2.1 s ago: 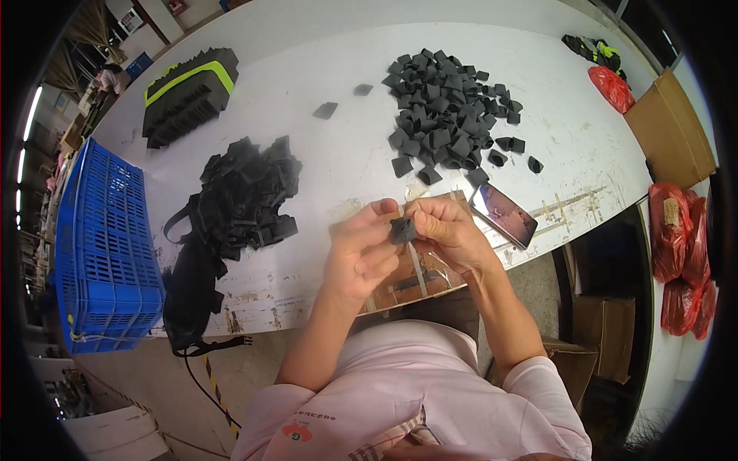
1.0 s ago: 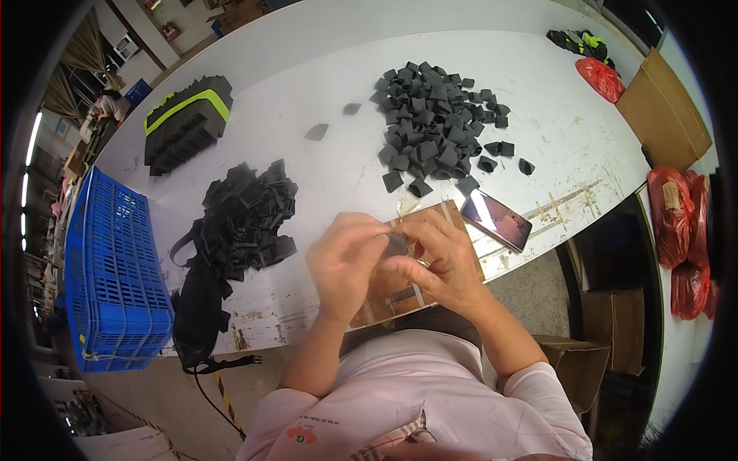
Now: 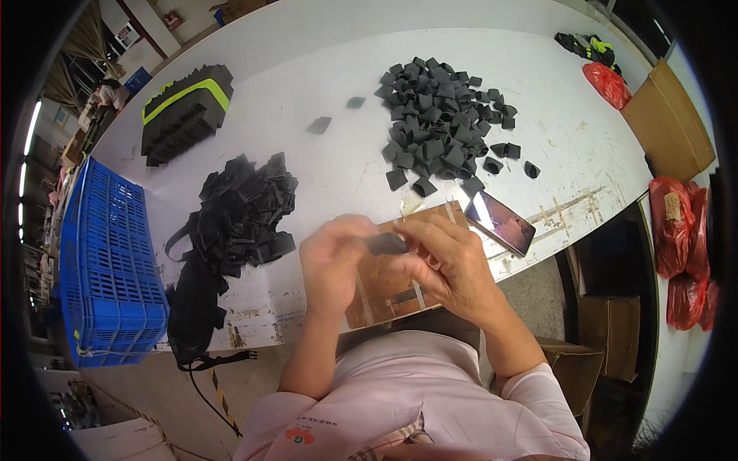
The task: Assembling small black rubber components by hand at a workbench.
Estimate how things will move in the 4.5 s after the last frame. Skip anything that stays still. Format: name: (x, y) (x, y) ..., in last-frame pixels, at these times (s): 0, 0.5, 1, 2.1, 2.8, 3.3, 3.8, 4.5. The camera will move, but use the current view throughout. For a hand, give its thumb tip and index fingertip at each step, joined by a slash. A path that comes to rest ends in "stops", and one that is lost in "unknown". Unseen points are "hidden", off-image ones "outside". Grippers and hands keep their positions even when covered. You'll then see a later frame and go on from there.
small black rubber sleeve: (386, 243) (386, 243) (403, 244) (381, 241) (406, 232) (446, 131) hidden hidden
left hand: (356, 240)/(361, 228) (372, 247)/(380, 232) (381, 238)/(390, 230) (356, 239)/(365, 230) (392, 240)/(397, 244) (322, 225)/(310, 211) (256, 222)/(247, 202) (239, 214)/(237, 205)
right hand: (399, 257)/(404, 237) (396, 252)/(404, 244) (404, 254)/(408, 252) (400, 251)/(409, 245) (420, 243)/(425, 244) (455, 145)/(442, 150) (410, 228)/(413, 224) (410, 240)/(411, 236)

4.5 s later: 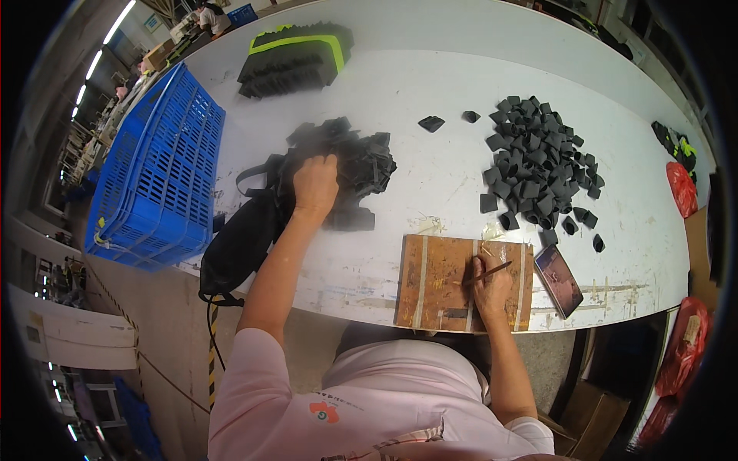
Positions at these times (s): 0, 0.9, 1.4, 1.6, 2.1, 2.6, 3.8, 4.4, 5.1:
handful of flat black rubber pieces: (323, 157) (412, 253) (417, 258) (416, 256) (423, 260) (412, 243) stops
small black rubber sleeve: hidden hidden hidden hidden hidden (471, 322) (474, 294) (487, 275) (494, 275)
left hand: (328, 174)/(331, 164) (412, 278)/(421, 259) (381, 259)/(384, 247) (434, 255)/(436, 243) (435, 254)/(430, 252) (458, 310)/(462, 310) (467, 291)/(471, 282) (472, 261)/(481, 251) (487, 268)/(493, 253)
right hand: (478, 263)/(481, 260) (479, 262)/(478, 261) (482, 261)/(482, 260) (485, 259)/(485, 262) (486, 282)/(483, 286) (481, 299)/(476, 304) (486, 295)/(484, 293) (503, 251)/(497, 271) (477, 292)/(502, 261)

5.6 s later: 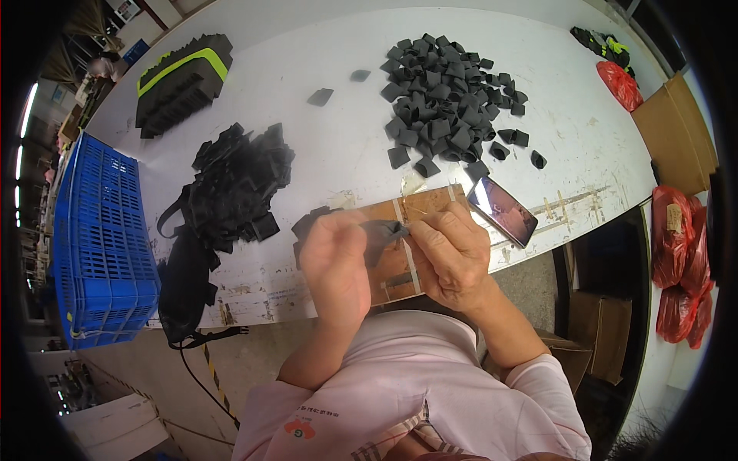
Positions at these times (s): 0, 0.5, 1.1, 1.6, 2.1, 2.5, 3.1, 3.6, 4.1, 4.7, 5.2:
small black rubber sleeve: (385, 233) (403, 229) (394, 230) hidden hidden hidden hidden hidden hidden hidden hidden
small black rubber sleeve: hidden hidden hidden hidden (381, 258) (387, 258) (401, 265) (400, 267) (410, 273) (401, 273) (399, 261)
left hand: (348, 231)/(353, 223) (397, 232)/(394, 219) (381, 232)/(380, 225) (382, 265)/(373, 251) (379, 278)/(377, 275) (377, 266)/(374, 255) (379, 264)/(385, 268) (388, 266)/(392, 265) (392, 265)/(395, 270) (390, 267)/(393, 269) (399, 264)/(397, 261)
right hand: (414, 237)/(411, 224) (405, 246)/(410, 223) (395, 238)/(403, 232) (427, 227)/(422, 237) (397, 272)/(400, 270) (408, 262)/(411, 268) (415, 277)/(411, 264) (412, 280)/(409, 269) (417, 279)/(414, 267) (404, 287)/(409, 261) (411, 257)/(413, 252)

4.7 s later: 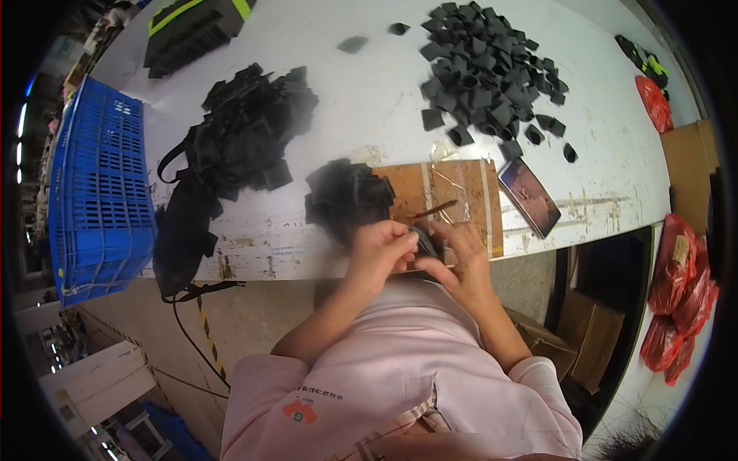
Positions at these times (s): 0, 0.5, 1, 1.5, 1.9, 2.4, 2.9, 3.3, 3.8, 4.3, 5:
small black rubber sleeve: (424, 243) (427, 231) (427, 224) (424, 222) (433, 236) (439, 205) (455, 211) (431, 202) (438, 205) (432, 195) hidden
left hand: (413, 235)/(414, 237) (425, 235)/(424, 231) (426, 233)/(422, 232) (420, 233)/(420, 233) (423, 244)/(423, 230) (410, 194)/(424, 180) (446, 207)/(454, 189) (392, 198)/(400, 183) (422, 208)/(426, 198) (422, 196)/(429, 187) (375, 211)/(383, 205)
right hand: (426, 259)/(435, 232) (440, 229)/(442, 224) (439, 229)/(439, 224) (433, 238)/(438, 227) (443, 229)/(440, 224) (462, 177)/(459, 202) (450, 223)/(465, 187) (436, 222)/(448, 201) (440, 220)/(449, 210) (439, 203)/(450, 198) (409, 231)/(402, 250)

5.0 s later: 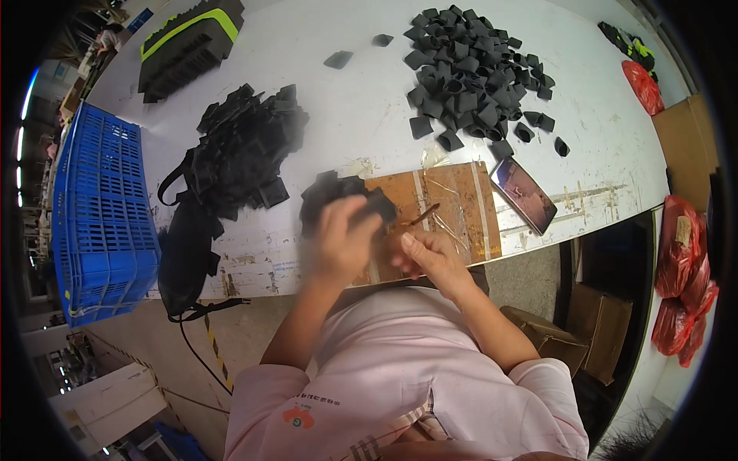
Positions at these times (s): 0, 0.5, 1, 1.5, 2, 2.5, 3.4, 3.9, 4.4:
small black rubber sleeve: hidden (410, 246) (405, 248) (404, 226) (423, 230) (420, 211) (407, 206) (404, 210) hidden
left hand: (367, 223)/(374, 217) (381, 242)/(390, 251) (393, 241)/(394, 241) (391, 234)/(388, 226) (401, 225)/(403, 210) (395, 202)/(400, 190) (368, 202)/(377, 194) (369, 208)/(379, 200) (316, 203)/(304, 197)
right hand: (401, 240)/(397, 259) (423, 253)/(421, 238) (409, 264)/(412, 238) (413, 242)/(414, 230) (438, 218)/(439, 238) (432, 191)/(433, 213) (424, 218)/(438, 199) (421, 218)/(432, 207) (512, 131)/(487, 138)

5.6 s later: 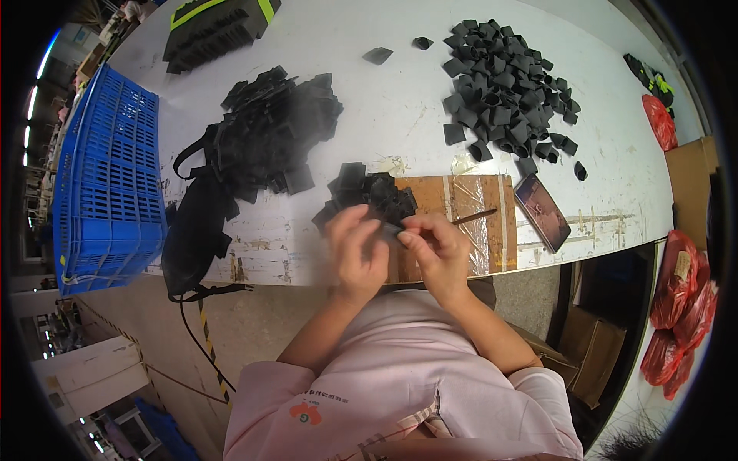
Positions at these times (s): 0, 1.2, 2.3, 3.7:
small black rubber sleeve: (391, 230) (427, 228) (444, 248) (460, 208)
left hand: (374, 237)/(372, 217) (408, 235)/(408, 233) (438, 246)/(438, 231) (425, 181)/(434, 185)
right hand: (401, 237)/(408, 228) (428, 259)/(443, 240) (461, 242)/(458, 245) (460, 228)/(484, 202)

